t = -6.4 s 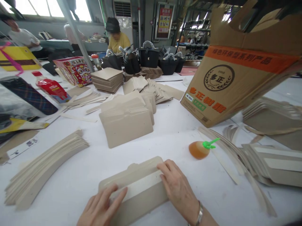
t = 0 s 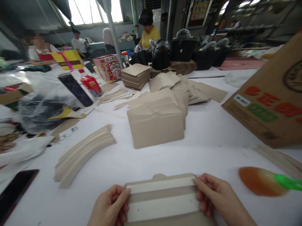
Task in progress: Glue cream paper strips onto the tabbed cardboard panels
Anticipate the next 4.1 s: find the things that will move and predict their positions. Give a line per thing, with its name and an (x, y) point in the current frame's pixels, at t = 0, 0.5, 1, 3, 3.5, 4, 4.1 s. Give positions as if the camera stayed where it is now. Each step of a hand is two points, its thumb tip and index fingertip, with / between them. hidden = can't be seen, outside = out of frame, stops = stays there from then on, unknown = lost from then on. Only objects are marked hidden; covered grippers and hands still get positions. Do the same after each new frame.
tabbed cardboard panel: (164, 204) (172, 196) (166, 204) (167, 218) stops
narrow cream paper strip: (161, 185) (159, 184) (160, 184) (160, 198) stops
tabbed cardboard panel: (158, 130) (158, 130) (158, 130) (158, 130) (156, 134) (156, 136) (155, 142)
right hand: (190, 177)/(198, 193) (191, 175)/(196, 186) (189, 177)/(198, 190) (205, 163)/(199, 157) (181, 141)/(182, 128) (178, 146)/(176, 146) (175, 153)/(171, 150)

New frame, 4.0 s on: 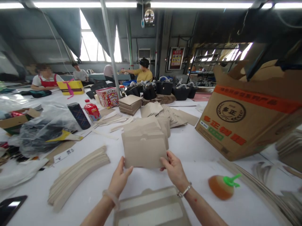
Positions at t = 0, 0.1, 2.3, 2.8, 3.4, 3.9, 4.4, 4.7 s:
tabbed cardboard panel: (145, 152) (144, 156) (149, 224) stops
amber glue bottle with green nozzle: (222, 186) (222, 186) (222, 186) (222, 186) (225, 194) (231, 223) outside outside
right hand: (161, 158)/(160, 159) (157, 162)/(156, 161) (184, 213)/outside (222, 206)/(230, 209) (219, 197)/(223, 182) (235, 225)/(230, 200) outside/(218, 214) outside/(213, 213)

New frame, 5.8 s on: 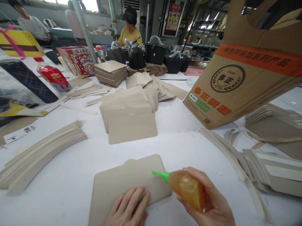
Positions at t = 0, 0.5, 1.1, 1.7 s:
amber glue bottle with green nozzle: (186, 188) (190, 194) (182, 177) (124, 209)
left hand: (141, 206)/(148, 195) (142, 207)/(148, 195) (134, 219)/(139, 203) outside/(117, 219)
right hand: (183, 196)/(189, 174) (187, 204)/(193, 180) (188, 173)/(181, 161) (130, 213)/(140, 180)

